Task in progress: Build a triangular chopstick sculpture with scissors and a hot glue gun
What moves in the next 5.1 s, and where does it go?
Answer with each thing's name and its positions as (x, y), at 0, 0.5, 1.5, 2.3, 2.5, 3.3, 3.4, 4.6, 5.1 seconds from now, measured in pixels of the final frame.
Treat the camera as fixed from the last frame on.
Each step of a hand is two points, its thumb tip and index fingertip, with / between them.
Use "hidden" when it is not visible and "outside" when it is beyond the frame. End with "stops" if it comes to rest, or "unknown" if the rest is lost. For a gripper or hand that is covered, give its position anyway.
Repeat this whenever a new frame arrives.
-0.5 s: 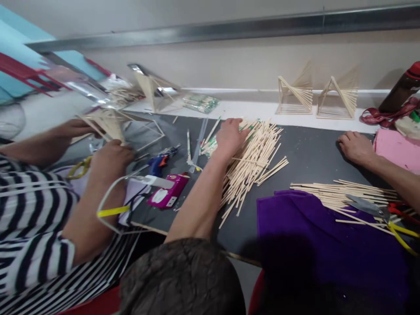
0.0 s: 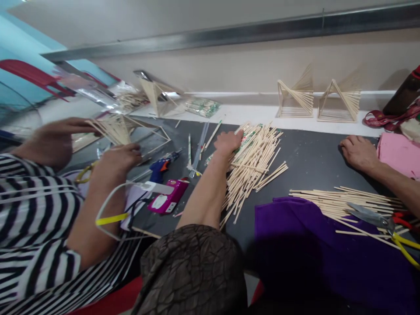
glued chopstick frame: (272, 177) (272, 177) (272, 177) hidden hidden hidden hidden (294, 169) (308, 163)
right hand: (342, 147)/(341, 145) (352, 145)/(349, 144) (364, 158)/(365, 158) (364, 156)/(365, 158) (364, 156)/(365, 158) (362, 157)/(364, 158) (360, 157)/(362, 158) (306, 163)/(306, 165) (335, 145)/(339, 148)

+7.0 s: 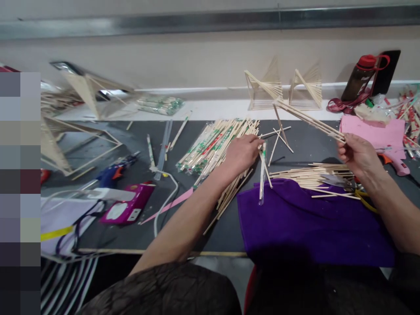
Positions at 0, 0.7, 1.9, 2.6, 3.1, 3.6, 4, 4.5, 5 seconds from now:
glued chopstick frame: (308, 122) (303, 132) (308, 131) (300, 138) (299, 138) (303, 134) (286, 166) (265, 102) (257, 96)
plastic-wrapped chopstick pair: (262, 173) (260, 164) hidden hidden hidden hidden hidden hidden hidden
left hand: (261, 150)/(265, 147) (262, 159)/(261, 165) (276, 144)/(283, 140) (281, 157)/(283, 154) (250, 160)/(251, 162) (264, 153)/(268, 152) (286, 155)/(293, 173) (269, 112)/(277, 108) (262, 99)/(269, 97)
right hand: (341, 134)/(342, 140) (335, 139)/(338, 144) (336, 141)/(340, 146) (332, 145)/(334, 148) (330, 145)/(332, 147) (335, 141)/(339, 146) (321, 144)/(322, 148) (289, 155)/(289, 157) (255, 174)/(254, 177)

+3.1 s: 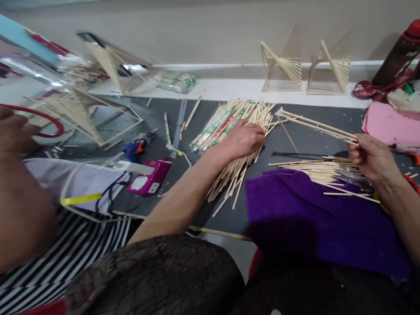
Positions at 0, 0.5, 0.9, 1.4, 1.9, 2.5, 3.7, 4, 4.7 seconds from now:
glued chopstick frame: (317, 126) (323, 122) (300, 157) (284, 77) (275, 67) (294, 73) (343, 135) (338, 135) (310, 116)
left hand: (261, 146)/(262, 148) (277, 140)/(280, 139) (303, 145)/(308, 166) (288, 90)/(298, 86) (281, 72)/(290, 69) (304, 84)/(304, 80) (347, 153)/(339, 146) (344, 151)/(332, 144) (322, 119)/(313, 124)
right hand: (355, 138)/(355, 141) (363, 134)/(364, 140) (345, 136)/(344, 140) (303, 144)/(304, 147) (265, 161)/(264, 164) (263, 154)/(259, 158) (363, 116)/(363, 115) (357, 116)/(361, 113) (327, 149)/(329, 155)

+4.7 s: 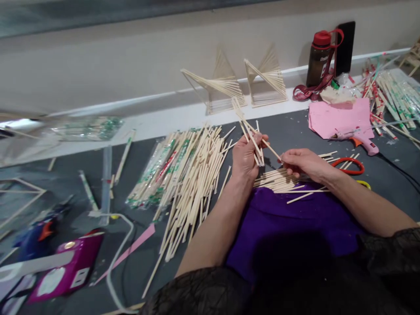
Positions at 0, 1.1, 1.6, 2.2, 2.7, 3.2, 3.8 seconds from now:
glued chopstick frame: (251, 133) (256, 126) (247, 123) (253, 136) (245, 128) (249, 131) (255, 112)
left hand: (264, 133)/(258, 139) (276, 142)/(267, 143) (270, 135)/(256, 137) (266, 130)/(259, 136) (260, 125)/(256, 129) (262, 129)/(259, 130) (274, 127)/(273, 131)
right hand: (279, 158)/(281, 164) (282, 175)/(280, 180) (277, 180)/(274, 185) (279, 170)/(278, 177) (285, 165)/(281, 164) (276, 170)/(276, 172) (282, 178)/(285, 178)

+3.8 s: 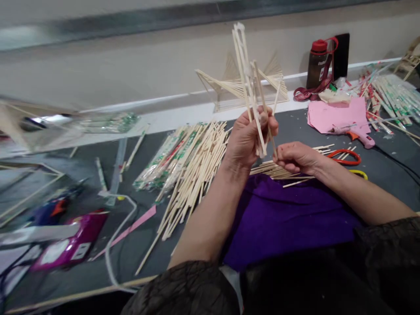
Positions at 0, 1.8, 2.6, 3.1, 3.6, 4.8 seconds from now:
glued chopstick frame: (253, 92) (263, 116) (271, 137) (283, 140) (284, 146) (266, 150)
left hand: (270, 107)/(269, 112) (275, 134)/(273, 133) (287, 148)/(283, 147) (287, 155)/(284, 158) (296, 166)/(290, 157) (281, 151)/(274, 147)
right hand: (277, 159)/(281, 160) (300, 117)/(307, 129) (292, 132)/(294, 138) (281, 149)/(288, 154) (279, 148)/(293, 153) (289, 142)/(290, 149)

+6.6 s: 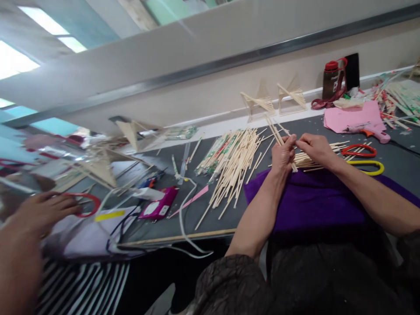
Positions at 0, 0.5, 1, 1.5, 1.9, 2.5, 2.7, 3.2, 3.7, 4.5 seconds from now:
right hand: (296, 142)/(302, 149) (293, 139)/(300, 147) (305, 138)/(306, 139) (299, 148)/(296, 155) (297, 149)/(295, 155) (296, 151)/(297, 158) (295, 150)/(296, 158) (297, 148)/(298, 151) (303, 148)/(300, 145) (294, 155)/(295, 159)

